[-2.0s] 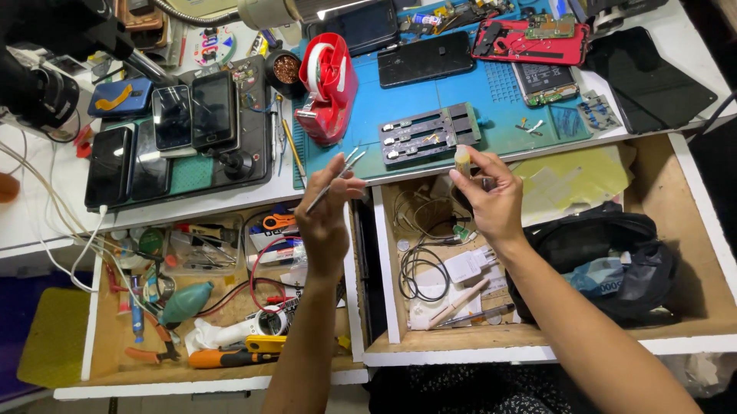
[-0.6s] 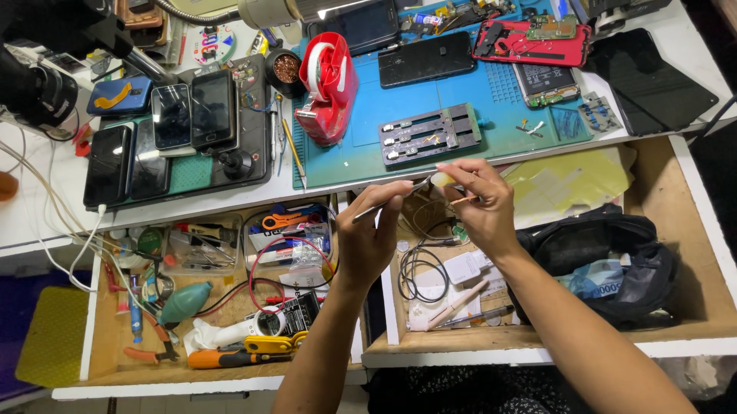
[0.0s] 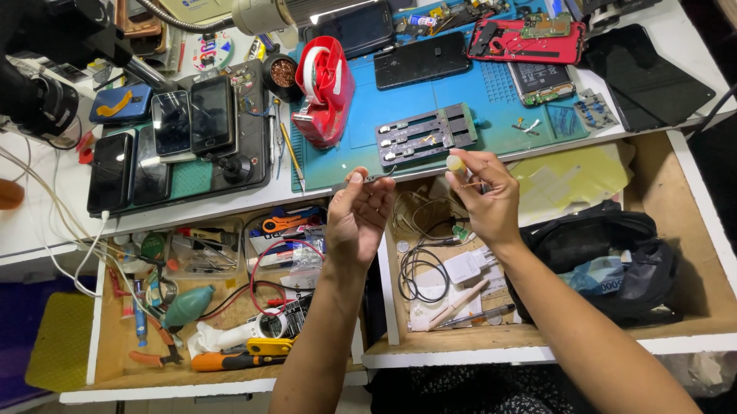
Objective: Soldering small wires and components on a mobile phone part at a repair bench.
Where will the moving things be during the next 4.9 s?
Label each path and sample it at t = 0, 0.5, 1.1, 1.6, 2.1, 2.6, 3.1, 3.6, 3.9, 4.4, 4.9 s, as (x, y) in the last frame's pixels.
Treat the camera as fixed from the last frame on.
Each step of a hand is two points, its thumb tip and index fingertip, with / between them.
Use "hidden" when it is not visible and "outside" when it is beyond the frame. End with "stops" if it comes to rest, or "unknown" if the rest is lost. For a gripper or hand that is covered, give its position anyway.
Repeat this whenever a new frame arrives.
slim metal tweezers: (368, 179) (384, 138) (398, 141) (398, 140) (398, 141) (368, 144) (270, 167) (285, 143) (301, 154) (297, 165) (297, 165)
small yellowish flux syringe tube: (457, 167) (466, 157) (467, 156) (467, 157) (467, 156) (469, 156) (461, 158) (463, 159) (462, 160) (435, 182) (348, 113)
small round spool of desoldering wick: (479, 186) (489, 181) (490, 180) (489, 179) (488, 180) (490, 179) (484, 182) (486, 182) (485, 183) (461, 196) (456, 201)
left hand: (358, 176)/(367, 172) (402, 138)/(405, 139) (409, 139)/(414, 141) (409, 138)/(412, 140) (409, 138)/(413, 140) (385, 141)/(393, 140) (273, 178)/(269, 166) (302, 159)/(297, 149) (321, 157)/(299, 147) (438, 197)/(435, 176) (363, 119)/(353, 107)
right hand: (445, 174)/(450, 151) (453, 168)/(465, 141) (453, 166)/(465, 139) (454, 167)/(466, 139) (454, 167)/(466, 140) (455, 167)/(468, 139) (447, 170)/(460, 142) (447, 170)/(462, 141) (446, 171)/(459, 143) (422, 195)/(440, 147) (453, 184)/(449, 174)

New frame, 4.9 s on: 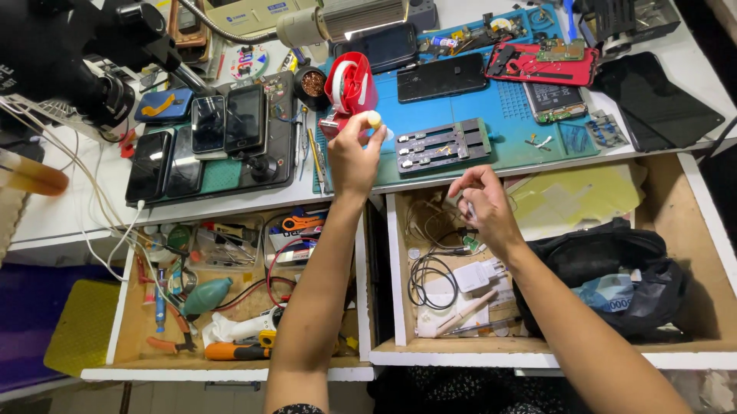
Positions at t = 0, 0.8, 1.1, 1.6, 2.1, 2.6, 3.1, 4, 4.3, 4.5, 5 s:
small yellowish flux syringe tube: (371, 122) (388, 112) stops
small round spool of desoldering wick: (468, 208) (464, 213) (453, 223) (431, 234) (423, 240) (427, 226) (424, 229) (439, 248) stops
left hand: (385, 128)/(376, 117) (453, 188)/(452, 190) (474, 219)/(458, 211) (439, 209)/(445, 213) (436, 214)/(442, 226) (447, 217)/(451, 215) (436, 212)/(438, 215) (465, 235)/(467, 236) (466, 241)/(464, 250) stops
right hand: (466, 192)/(462, 182) (474, 176)/(437, 172) (469, 185)/(436, 174) (434, 211)/(417, 199) (437, 213)/(433, 213) (436, 203)/(438, 204) (438, 197)/(434, 202) (594, 100)/(617, 81) outside outside outside

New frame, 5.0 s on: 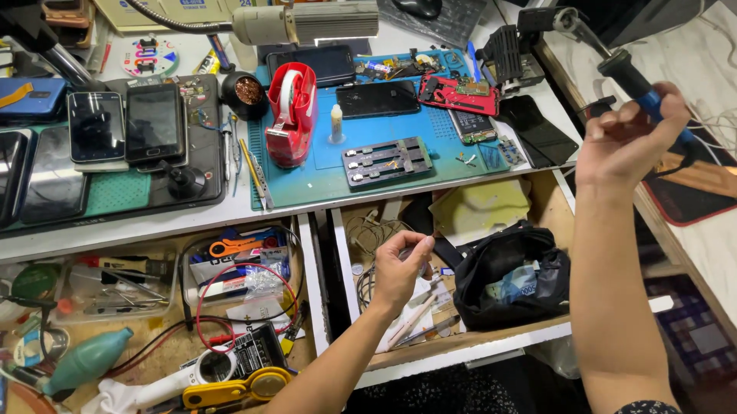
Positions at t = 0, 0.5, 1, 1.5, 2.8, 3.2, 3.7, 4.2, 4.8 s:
small round spool of desoldering wick: (408, 254) (408, 253) hidden hidden hidden hidden (390, 207) (391, 204) (394, 199)
blue-handled soldering iron: (637, 87) (631, 102) (371, 156) (240, 86) (368, 128) (534, 150) (462, 178) (455, 185) (451, 183)
left hand: (431, 239)/(430, 249) (433, 241)/(432, 250) (448, 292)/(446, 292) (446, 291)/(440, 298) (446, 282)/(443, 287) (424, 234)/(421, 244) (390, 177)/(391, 189) (391, 176)/(393, 187) (392, 172)/(396, 183)
right hand: (666, 100)/(655, 94) (660, 114)/(639, 105) (373, 167)/(352, 146) (222, 90)/(226, 94) (377, 138)/(357, 111) (531, 140)/(525, 133) (451, 169)/(450, 166) (449, 174)/(447, 178) (444, 173)/(443, 177)

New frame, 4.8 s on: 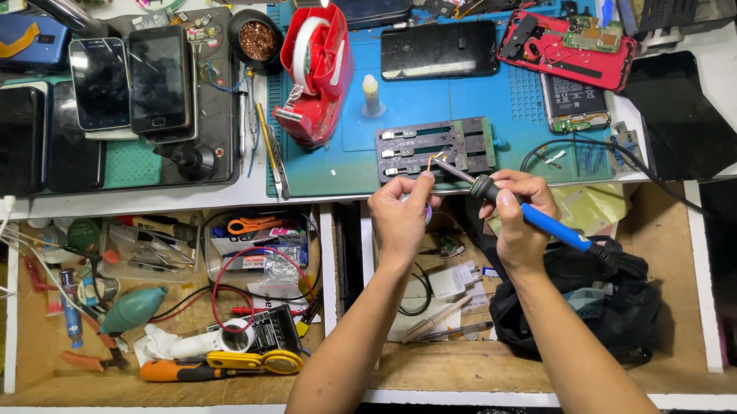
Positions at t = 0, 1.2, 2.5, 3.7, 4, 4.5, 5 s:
right hand: (502, 190)/(500, 190) (492, 190)/(491, 190) (501, 190)/(499, 191) (493, 192)/(492, 191) stops

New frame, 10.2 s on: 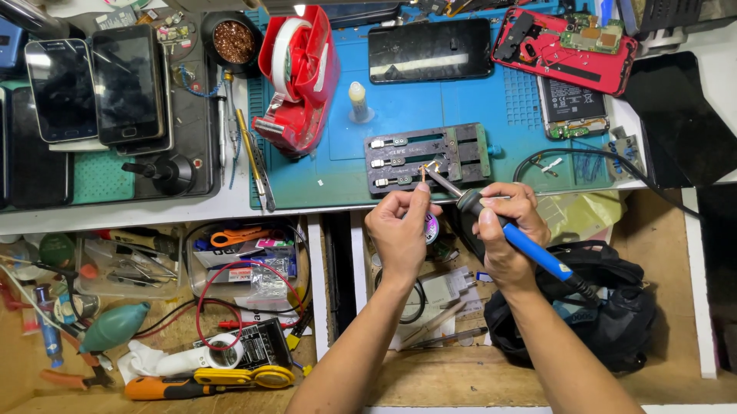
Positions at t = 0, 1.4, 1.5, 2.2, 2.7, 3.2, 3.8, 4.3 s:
small round spool of desoldering wick: (430, 228) (421, 239) (425, 244) (419, 239) (418, 236) (429, 229) stops
blue-handled soldering iron: (493, 221) (529, 222) (532, 220) (534, 216) (509, 220) (503, 217) (498, 217) (497, 217)
left hand: (428, 186)/(434, 201) (450, 228)/(445, 238) (453, 233)/(449, 241) (441, 231)/(441, 237) (420, 196)/(423, 211) (428, 190)/(431, 203) stops
right hand: (482, 207)/(480, 206) (532, 204)/(525, 212) (533, 208)/(535, 216) (533, 205)/(538, 212) (503, 209)/(504, 209) (497, 207)/(496, 205) (489, 204)/(488, 203) (489, 204)/(488, 202)

